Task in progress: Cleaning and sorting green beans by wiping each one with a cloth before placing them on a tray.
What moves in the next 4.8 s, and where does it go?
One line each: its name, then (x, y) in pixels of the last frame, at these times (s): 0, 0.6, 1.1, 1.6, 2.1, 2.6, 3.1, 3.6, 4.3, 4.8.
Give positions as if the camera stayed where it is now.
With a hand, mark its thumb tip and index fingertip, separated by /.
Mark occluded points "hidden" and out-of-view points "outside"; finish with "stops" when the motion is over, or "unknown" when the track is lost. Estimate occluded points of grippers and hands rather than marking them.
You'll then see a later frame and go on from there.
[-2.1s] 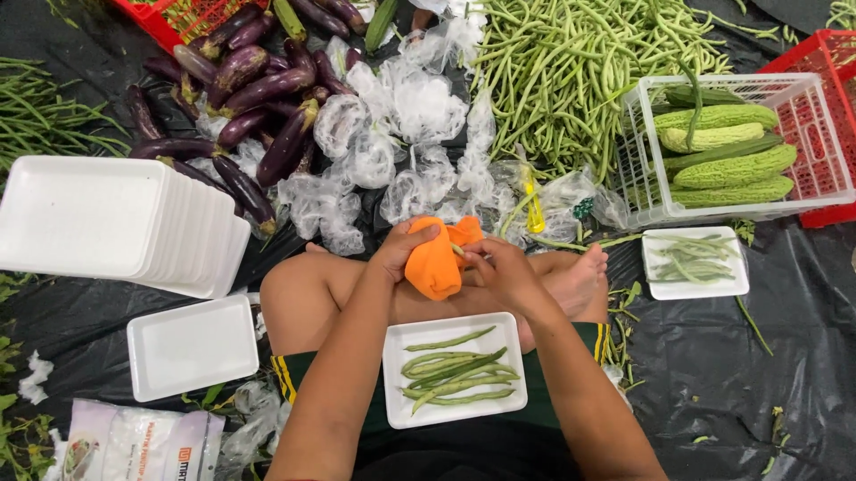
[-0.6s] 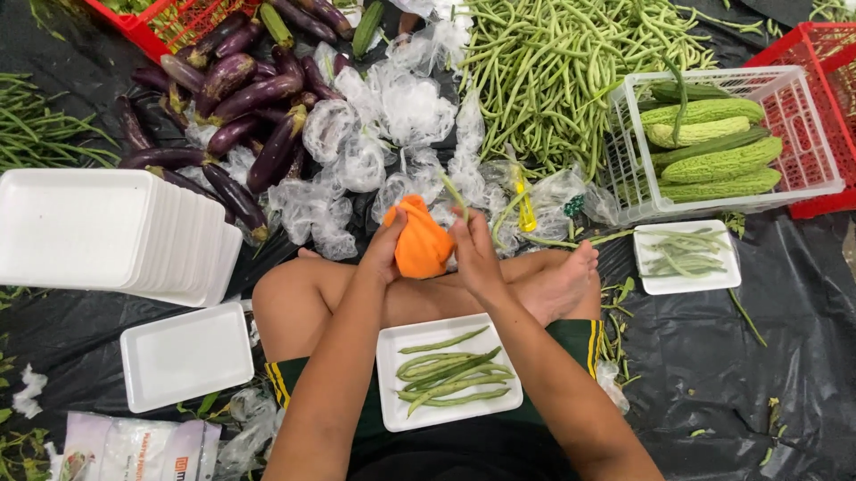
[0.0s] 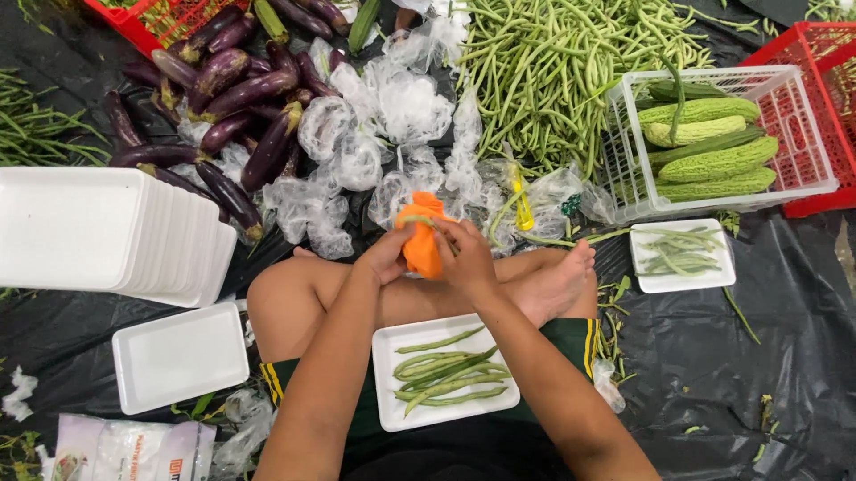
orange cloth: (423, 235) (423, 237) (394, 210) (428, 238) (398, 214) (434, 249) (431, 243) (421, 244) (418, 243) (406, 238)
green bean: (425, 220) (424, 220) (448, 225) (429, 227) (464, 222) (435, 244) (465, 216) (451, 231) (428, 235) (468, 217)
left hand: (412, 223)/(421, 227) (432, 254)/(430, 224) (390, 210)/(384, 197) (433, 248)/(430, 221) (391, 209)/(393, 201) (437, 253)/(438, 225) (423, 238)/(423, 225) (411, 241)/(416, 226) (412, 244)/(416, 228) (401, 234)/(410, 224)
right hand: (433, 236)/(432, 220) (433, 239)/(435, 228) (464, 245)/(466, 234) (447, 241)/(445, 232) (476, 238)/(481, 229) (453, 241)/(451, 238) (480, 223)/(482, 214) (469, 233)/(463, 233) (448, 238)/(439, 229) (476, 228)/(476, 215)

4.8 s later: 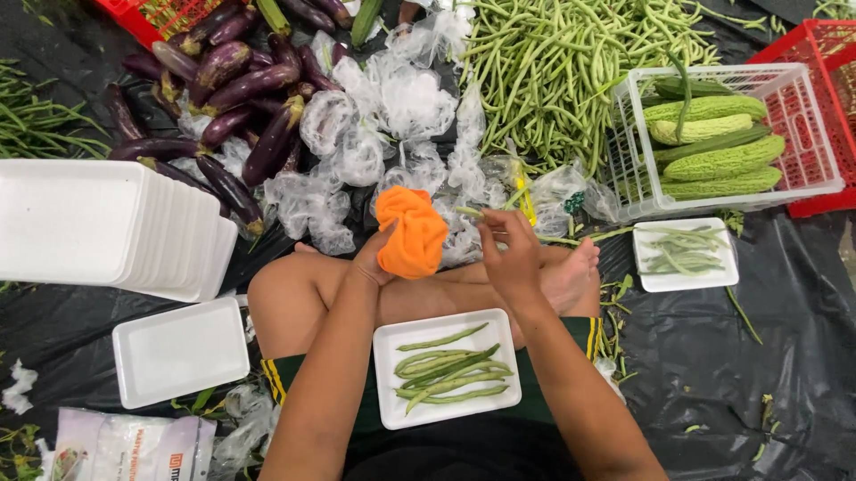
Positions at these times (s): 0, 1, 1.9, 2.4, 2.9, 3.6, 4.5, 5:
orange cloth: (411, 232) (414, 214) (432, 228) (434, 235) (437, 241) (421, 229) (394, 212) (362, 217)
green bean: (473, 212) (508, 220) (481, 210) (480, 217) (474, 223) (464, 224) (495, 212) (431, 346)
left hand: (405, 228)/(415, 219) (411, 210)/(402, 206) (430, 227)/(424, 213) (434, 230)/(431, 218) (442, 244)/(436, 221) (412, 217)/(412, 208) (374, 199)/(387, 193) (338, 206)/(353, 197)
right hand: (482, 224)/(482, 210) (501, 224)/(506, 220) (488, 223)/(488, 217) (498, 222)/(488, 215) (495, 227)/(484, 219) (478, 239)/(471, 236) (499, 223)/(499, 220) (442, 350)/(440, 344)

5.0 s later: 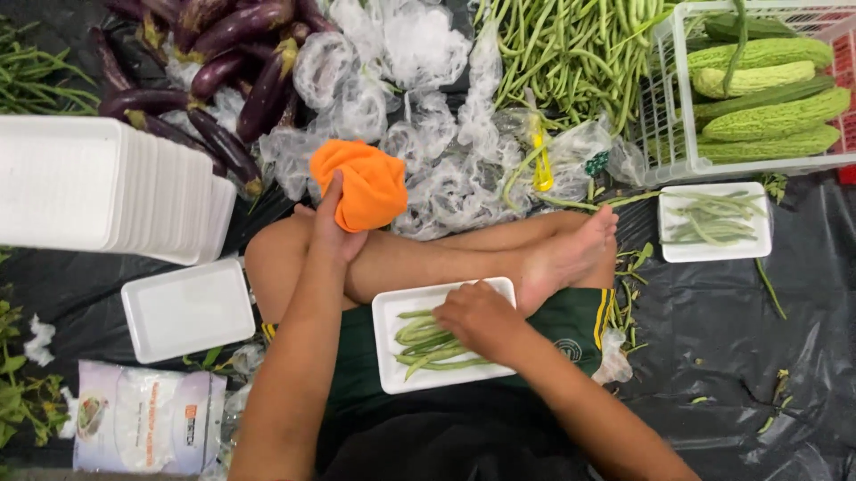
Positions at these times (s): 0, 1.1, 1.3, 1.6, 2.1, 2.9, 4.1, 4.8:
orange cloth: (361, 183) (382, 179) (380, 179) (383, 177) (385, 179) (393, 189) (399, 212) (397, 214)
long green bean: hidden hidden hidden hidden (549, 110) (544, 127) (379, 195) (412, 215)
left hand: (335, 171)/(352, 161) (368, 165)/(369, 159) (363, 166)/(368, 161) (365, 165)/(368, 159) (370, 167)/(371, 161) (377, 189)/(379, 170) (401, 221)/(404, 194) (399, 211)/(394, 183)
right hand: (442, 325)/(441, 319) (540, 109)/(541, 87) (541, 106)/(548, 75) (548, 100)/(553, 81) (551, 140)/(546, 140) (550, 169)/(553, 149) (420, 235)/(403, 207) (443, 242)/(437, 228)

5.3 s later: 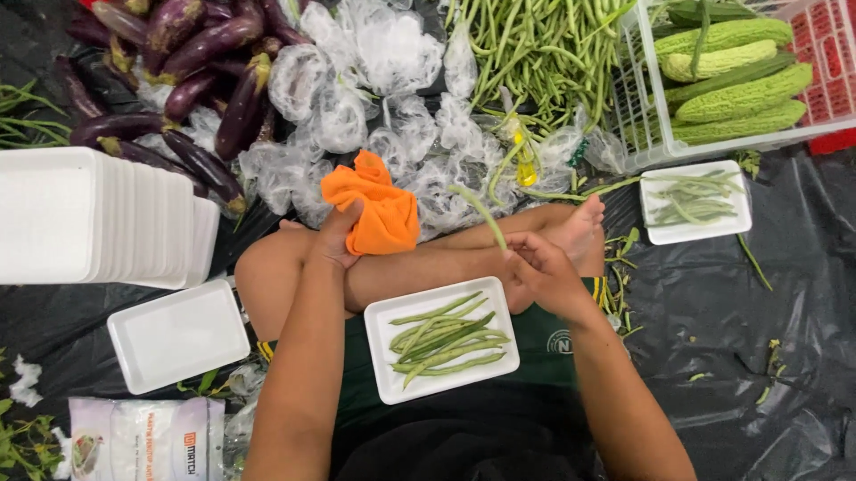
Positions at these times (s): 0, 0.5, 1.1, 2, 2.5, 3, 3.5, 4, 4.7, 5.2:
orange cloth: (374, 207) (396, 216) (395, 228) (398, 222) (379, 237) (384, 260) (390, 255) (398, 222) (389, 220) (389, 218)
long green bean: (483, 211) (436, 208) (406, 226) (435, 221) (378, 223) (402, 259) (401, 213) (377, 176) (390, 213) (454, 239)
left hand: (361, 204)/(362, 187) (385, 235)/(387, 196) (401, 231)/(397, 207) (384, 235)/(383, 197) (380, 220)/(390, 200) (391, 251)/(405, 230) (394, 251)/(409, 229) (383, 228)/(390, 199) (386, 223)/(381, 192) (382, 215)/(380, 192)
right hand: (510, 255)/(499, 241) (464, 248)/(452, 221) (437, 249)/(423, 238) (463, 247)/(451, 227) (398, 250)/(396, 246) (376, 213)/(374, 195) (392, 154)/(393, 142) (422, 197)/(431, 202) (446, 238)/(421, 232) (517, 251)/(490, 238)

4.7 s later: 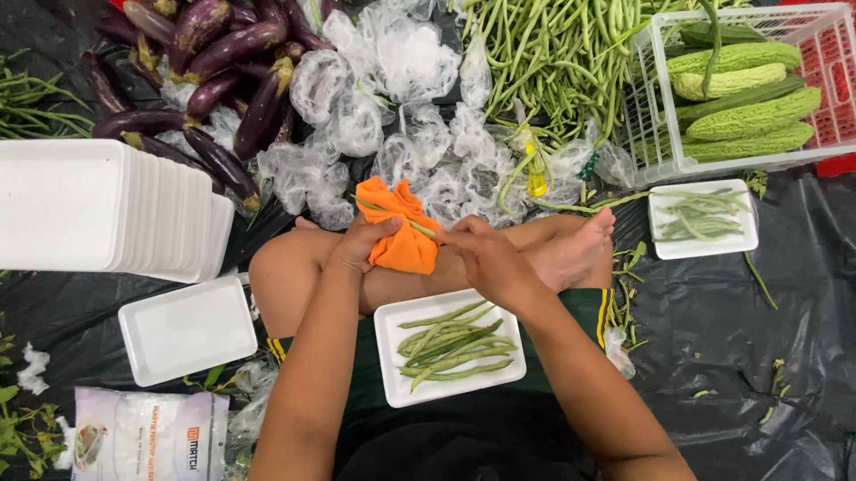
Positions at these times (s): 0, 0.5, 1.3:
long green bean: (404, 220) (466, 248) (389, 219)
right hand: (459, 247)/(434, 240) (528, 262)/(501, 248) (451, 254)/(427, 237)

